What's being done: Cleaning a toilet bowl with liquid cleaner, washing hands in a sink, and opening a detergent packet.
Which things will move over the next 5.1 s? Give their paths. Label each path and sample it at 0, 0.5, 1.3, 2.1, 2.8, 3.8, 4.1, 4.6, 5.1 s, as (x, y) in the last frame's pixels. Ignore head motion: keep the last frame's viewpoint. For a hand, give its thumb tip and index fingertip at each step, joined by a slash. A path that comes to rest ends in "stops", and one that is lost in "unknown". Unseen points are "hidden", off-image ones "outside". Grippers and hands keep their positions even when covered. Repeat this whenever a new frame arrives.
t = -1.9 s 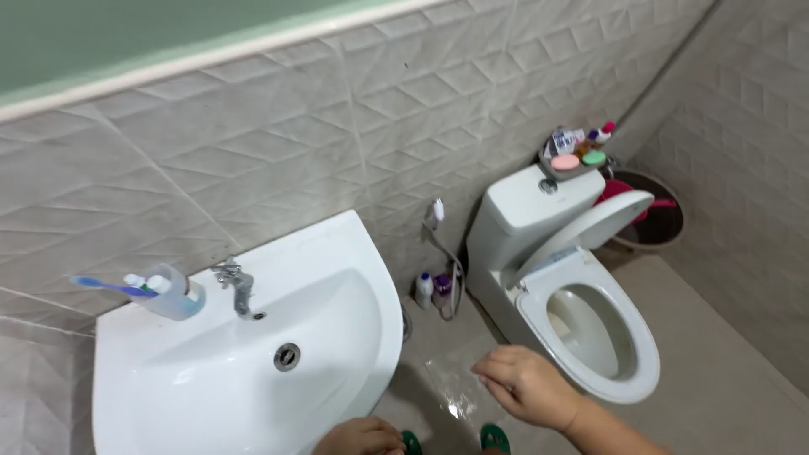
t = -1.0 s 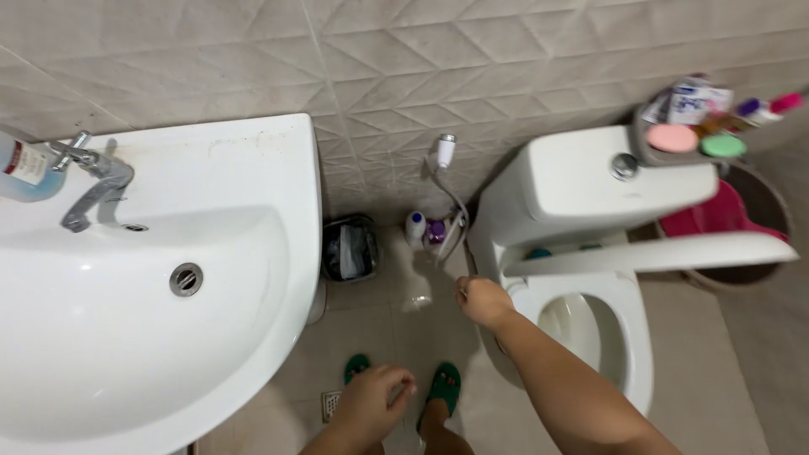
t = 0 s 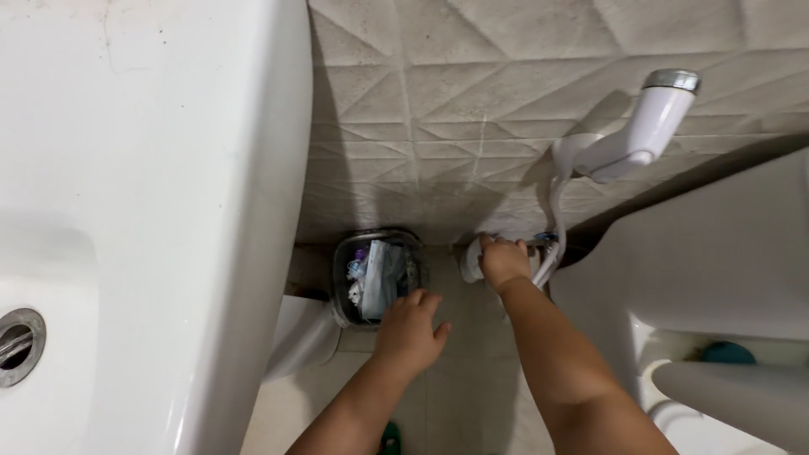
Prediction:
white toilet cleaner bottle: (474, 260) (584, 373) hidden hidden hidden outside outside outside outside
blue bottle cap: (516, 282) (684, 416) hidden hidden hidden hidden hidden hidden hidden
left hand: (448, 328)/(439, 299) (553, 369)/(527, 284) unknown
right hand: (484, 258)/(484, 235) (567, 369)/(592, 343) unknown

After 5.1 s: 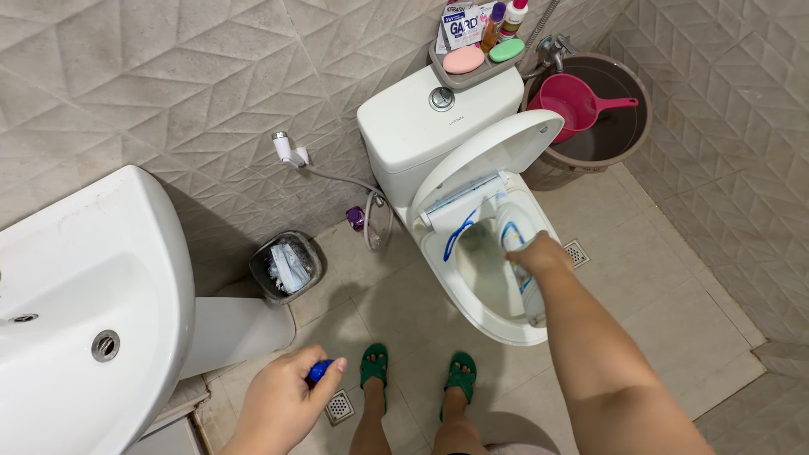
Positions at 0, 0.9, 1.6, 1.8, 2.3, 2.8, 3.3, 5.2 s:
white toilet cleaner bottle: (517, 248) (563, 220) (583, 323) (573, 352) (490, 309) (472, 285) (535, 357) (497, 271)
blue bottle cap: (320, 372) (330, 362) (345, 352) (344, 354) (325, 366) (309, 368) (341, 361) hidden
left hand: (343, 364)/(323, 375) (352, 355)/(334, 364) (367, 350)/(344, 356) (366, 352)/(345, 357) (343, 365)/(323, 370) (326, 370)/(313, 369) (358, 368)/(346, 359) unknown
right hand: (505, 261)/(539, 242) (545, 235)/(583, 224) (567, 334)/(602, 328) (558, 364)/(591, 355) (477, 320)/(512, 304) (457, 299)/(488, 283) (519, 363)/(548, 358) (527, 269)/(506, 255)

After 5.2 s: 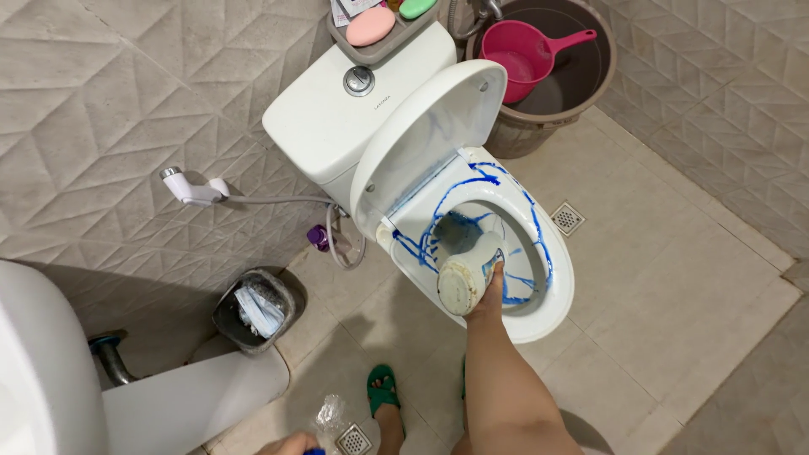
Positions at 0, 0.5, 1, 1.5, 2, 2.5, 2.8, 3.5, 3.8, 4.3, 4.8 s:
white toilet cleaner bottle: (470, 272) (495, 255) (508, 287) (603, 257) (536, 279) (518, 277) (506, 284) (504, 301) (507, 292) (563, 327) (551, 311)
blue bottle cap: hidden hidden hidden outside outside outside outside outside (327, 291) (427, 178) (439, 199)
white toilet lid: (429, 136) (429, 136) (429, 136) (429, 136) (429, 136) (429, 136) (429, 136) (429, 136) (429, 136) (445, 140) (444, 153)
right hand: (500, 262)/(476, 252) (523, 248)/(497, 239) (497, 284)/(516, 281) (572, 277)/(569, 255) (545, 308)/(549, 272) (505, 297)/(536, 272) (494, 301)/(521, 277) (489, 311)/(515, 292) (495, 311)/(524, 289) (542, 348)/(570, 326) (538, 324)/(572, 302)

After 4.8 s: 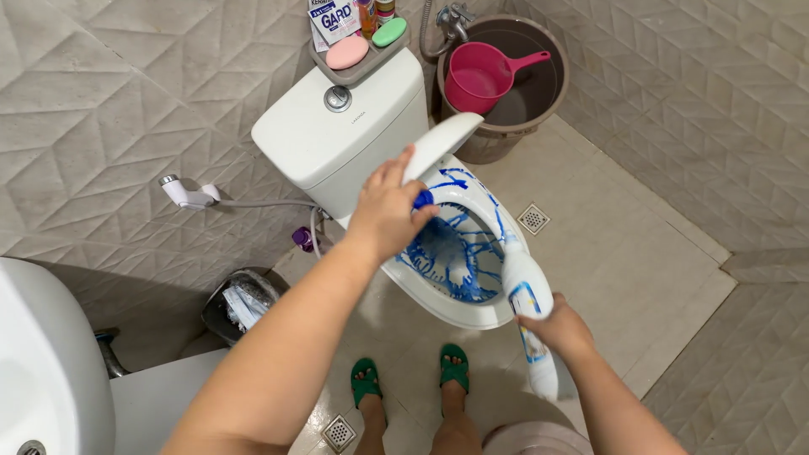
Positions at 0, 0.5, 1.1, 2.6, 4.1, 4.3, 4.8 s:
white toilet cleaner bottle: (530, 307) (505, 245) (536, 273) (557, 300) (400, 271) (402, 276) (525, 318)
blue bottle cap: (422, 198) (385, 153) (387, 154) (391, 150) (389, 150) (391, 154) (464, 259)
white toilet lid: (427, 154) (417, 131) (419, 130) (422, 126) (421, 122) (424, 123) (444, 208)
left hand: (433, 213)/(421, 195) (399, 167)/(386, 150) (401, 166)/(388, 150) (404, 162)/(393, 143) (403, 164)/(394, 147) (404, 167)/(394, 150) (466, 277)/(466, 253)
right hand: (517, 319)/(549, 299) (490, 252)/(512, 245) (520, 277)/(542, 276) (541, 306)/(571, 298) (388, 290)/(416, 263) (393, 294)/(422, 264) (504, 334)/(533, 321)

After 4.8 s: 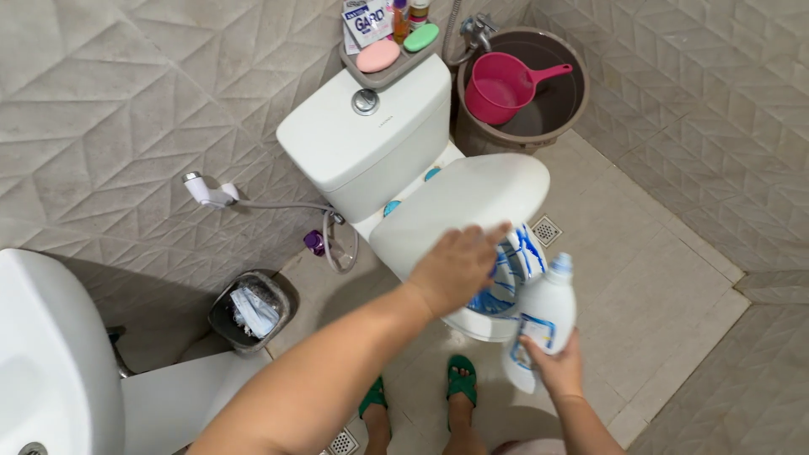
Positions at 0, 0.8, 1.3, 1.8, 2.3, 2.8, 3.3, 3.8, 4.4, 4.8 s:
white toilet cleaner bottle: (542, 322) (666, 368) (648, 353) (510, 309) (394, 321) (484, 240) (450, 223) (494, 182) (431, 249) (421, 235)
blue bottle cap: (482, 262) (552, 370) (551, 353) (435, 270) (194, 327) (137, 398) (234, 358) (264, 342) (255, 329) (289, 246)
white toilet lid: (460, 210) (476, 250) (481, 252) (475, 243) stops
left hand: (486, 280)/(486, 255) (552, 381)/(546, 361) (553, 366)/(548, 344) (450, 291)/(441, 257) (225, 347)/(218, 326) (157, 401)/(148, 389) (249, 363)/(239, 349) (279, 340)/(266, 333) (272, 331)/(259, 321) (301, 254)/(290, 232)
right hand: (521, 338)/(550, 326) (636, 386)/(671, 349) (620, 381)/(644, 342) (513, 341)/(517, 287) (401, 361)/(412, 296) (462, 239)/(493, 227) (432, 218)/(449, 219) (476, 174)/(496, 176) (412, 245)/(428, 243) (419, 258)/(430, 228)

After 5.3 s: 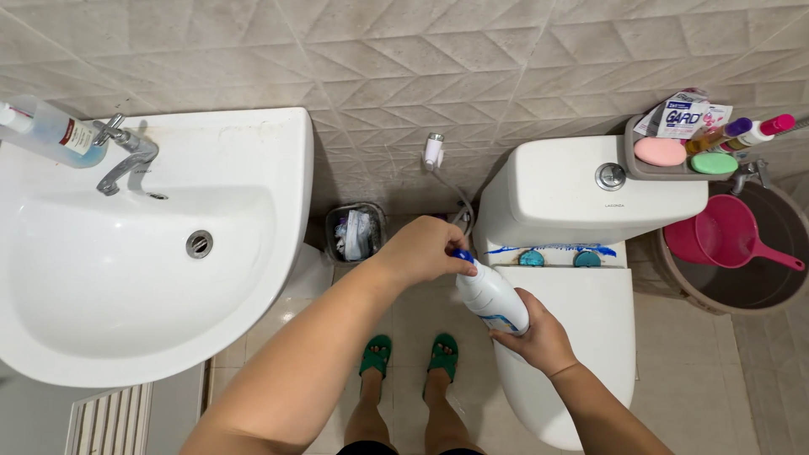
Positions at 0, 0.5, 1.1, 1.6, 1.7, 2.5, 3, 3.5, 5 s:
white toilet cleaner bottle: (494, 301) (457, 291) (445, 282) (445, 279) (444, 277) (443, 285) (418, 230) (417, 228) hidden
blue bottle cap: (463, 257) (412, 251) (400, 244) (395, 227) (411, 241) (427, 255) hidden hidden hidden
left hand: (470, 276)/(463, 255) (421, 271)/(414, 250) (408, 268)/(397, 242) (393, 265)/(418, 233) (401, 280)/(408, 225) (430, 271)/(427, 250) (424, 235)/(415, 231) (420, 224)/(408, 225) (199, 277)/(194, 255)
right hand: (492, 336)/(510, 291) (459, 327)/(475, 277) (448, 318)/(462, 266) (445, 313)/(459, 261) (443, 314)/(457, 262) (445, 317)/(454, 266) (512, 340)/(528, 323) (560, 365)/(561, 367) (189, 295)/(194, 269)

